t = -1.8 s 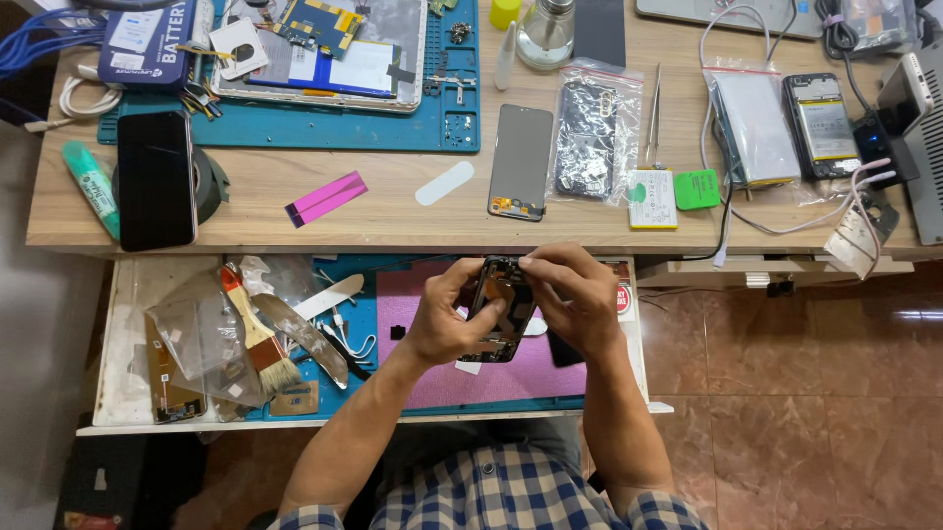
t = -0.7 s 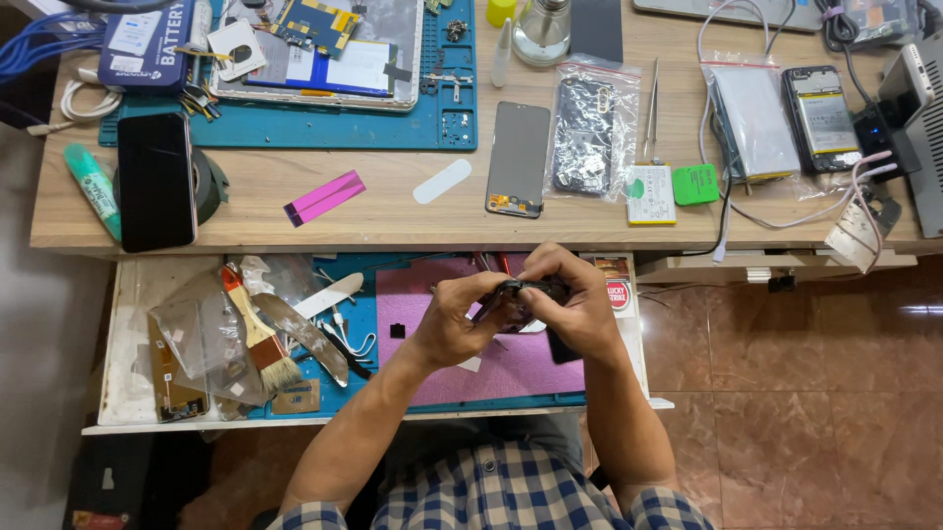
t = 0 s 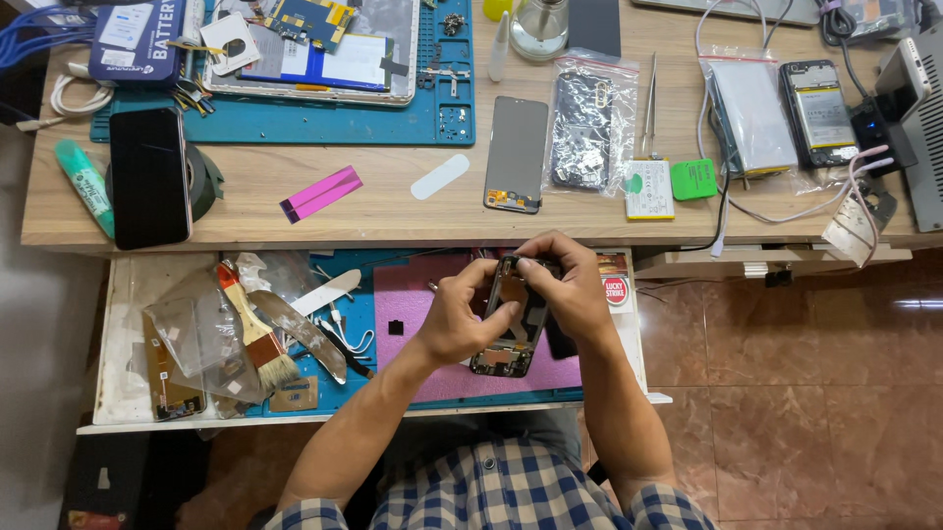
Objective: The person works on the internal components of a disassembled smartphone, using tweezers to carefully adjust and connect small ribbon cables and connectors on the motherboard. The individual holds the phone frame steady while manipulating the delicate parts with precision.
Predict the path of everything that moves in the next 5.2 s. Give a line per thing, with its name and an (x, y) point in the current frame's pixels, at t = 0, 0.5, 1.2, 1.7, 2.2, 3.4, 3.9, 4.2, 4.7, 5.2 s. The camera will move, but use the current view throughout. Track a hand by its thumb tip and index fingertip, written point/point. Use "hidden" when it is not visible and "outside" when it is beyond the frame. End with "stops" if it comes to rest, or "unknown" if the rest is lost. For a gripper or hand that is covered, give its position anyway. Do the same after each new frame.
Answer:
opened smartphone frame with orange ribbon cables: (513, 317) (504, 331) (498, 329) (497, 331) (499, 334) (505, 331) stops
left hand: (517, 305)/(518, 276) (485, 267)/(497, 277) (478, 273)/(490, 277) (478, 272)/(490, 280) (481, 271)/(493, 278) (482, 271)/(495, 280) (484, 277)/(498, 278) stops
right hand: (520, 264)/(518, 254) (500, 268)/(499, 262) (507, 263)/(501, 261) (506, 259)/(499, 265) (507, 261)/(499, 264) (493, 273)/(492, 259) (499, 269)/(493, 256) (497, 273)/(492, 256) stops

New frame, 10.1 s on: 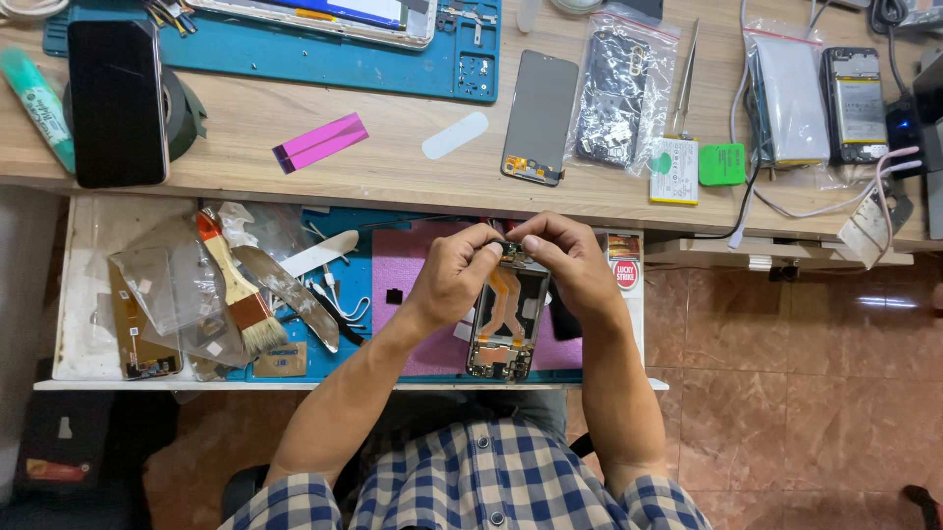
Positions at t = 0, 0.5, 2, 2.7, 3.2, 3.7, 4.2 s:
opened smartphone frame with orange ribbon cables: (508, 311) (513, 309) (514, 226) (517, 170) (540, 162) (473, 145) (478, 154)
left hand: (495, 247)/(508, 259) (493, 235)/(504, 247) (463, 209)/(479, 213) (441, 206)/(453, 200) (541, 205)/(545, 190) (505, 170)/(496, 161) (506, 177)/(501, 163)
right hand: (520, 236)/(508, 230) (520, 239)/(511, 224) (496, 266)/(540, 190) (528, 205)/(518, 204) (566, 160)/(547, 152) (537, 212)/(531, 181) (534, 211)/(533, 183)

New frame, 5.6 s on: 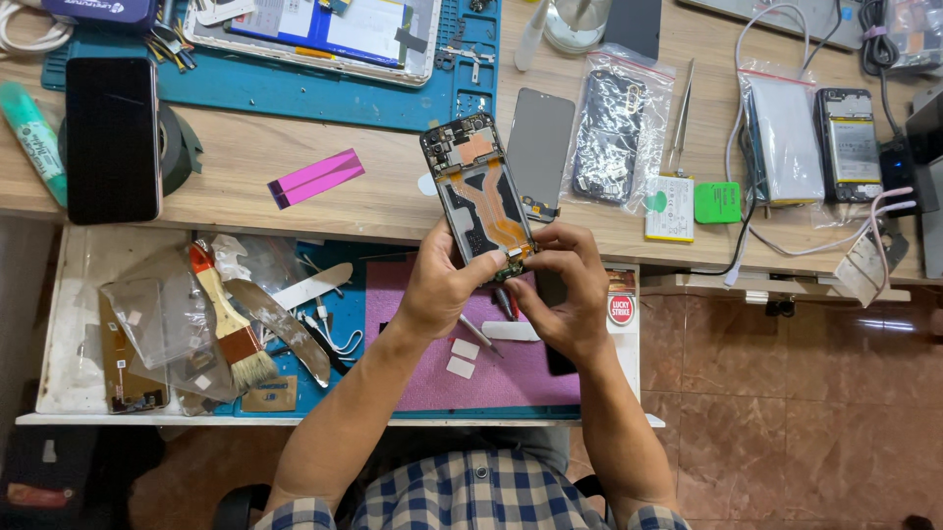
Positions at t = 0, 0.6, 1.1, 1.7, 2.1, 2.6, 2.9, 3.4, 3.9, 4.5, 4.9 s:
opened smartphone frame with orange ribbon cables: (479, 199) (487, 202) (489, 202) (496, 208) (493, 205) (488, 203) (488, 201) (480, 192) (484, 199) stops
right hand: (510, 278)/(526, 256) (513, 279)/(527, 257) (513, 278)/(524, 245) (514, 277)/(527, 261) (512, 276)/(520, 260) (519, 271)/(517, 255) (517, 272)/(522, 256) (518, 268)/(520, 251) (514, 272)/(529, 252) (508, 273)/(516, 263) (508, 272)/(508, 269)

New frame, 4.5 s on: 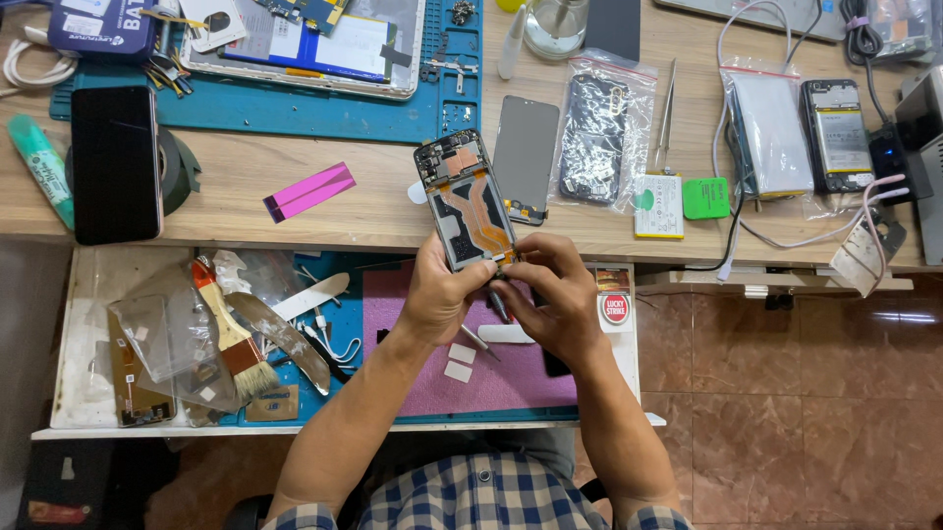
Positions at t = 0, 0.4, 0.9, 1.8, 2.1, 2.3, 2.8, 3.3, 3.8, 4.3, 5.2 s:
opened smartphone frame with orange ribbon cables: (466, 206) (466, 206) (462, 205) (460, 205) (465, 205) (466, 206) (468, 206) (467, 207) (462, 207) (473, 214) (495, 226)
left hand: (504, 259)/(489, 221) (498, 261)/(489, 223) (491, 261)/(490, 214) (495, 262)/(485, 219) (496, 269)/(486, 223) (493, 268)/(483, 222) (490, 270)/(483, 221) (493, 269)/(483, 220) (488, 262)/(479, 218) (496, 272)/(494, 228) (510, 284)/(508, 247)
right hand: (496, 276)/(503, 265) (496, 275)/(496, 272) (496, 273)/(490, 272) (481, 284)/(503, 271) (484, 288)/(501, 274) (484, 289)/(501, 275) (483, 289)/(505, 272) (481, 291)/(505, 272) (481, 309)/(519, 259) (526, 265)/(527, 229) (530, 255)/(521, 257)

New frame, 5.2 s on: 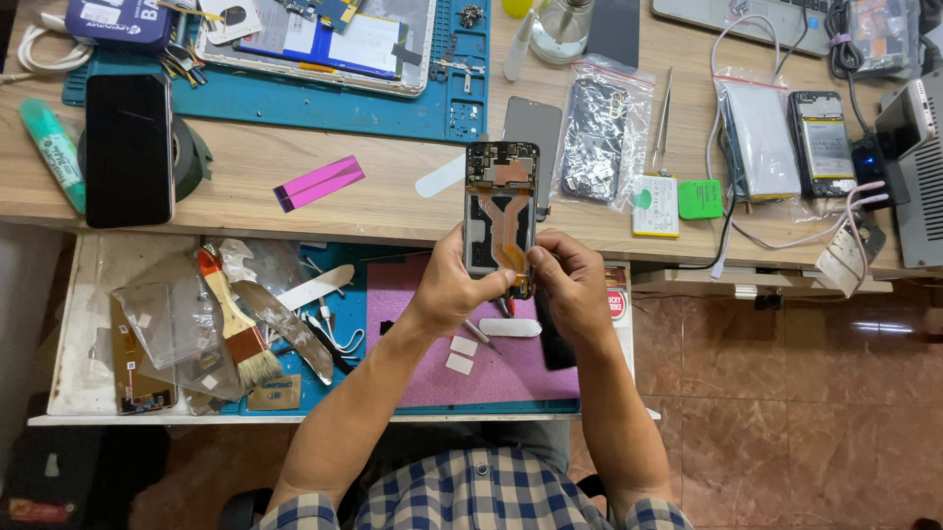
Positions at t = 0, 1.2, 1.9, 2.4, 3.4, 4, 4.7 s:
opened smartphone frame with orange ribbon cables: (501, 219) (459, 197) (451, 209) (450, 210) (450, 209) (463, 214) (476, 226)
left hand: (515, 275)/(514, 239) (505, 241)/(484, 208) (519, 245)/(497, 218) (521, 246)/(498, 222) (521, 252)/(501, 226) (525, 256)/(507, 231) (535, 266)/(512, 244)
right hand: (534, 249)/(525, 250) (545, 252)/(541, 215) (522, 246)/(523, 241) (521, 247)/(519, 243) (523, 252)/(517, 235) (544, 246)/(541, 220) (541, 250)/(543, 224)

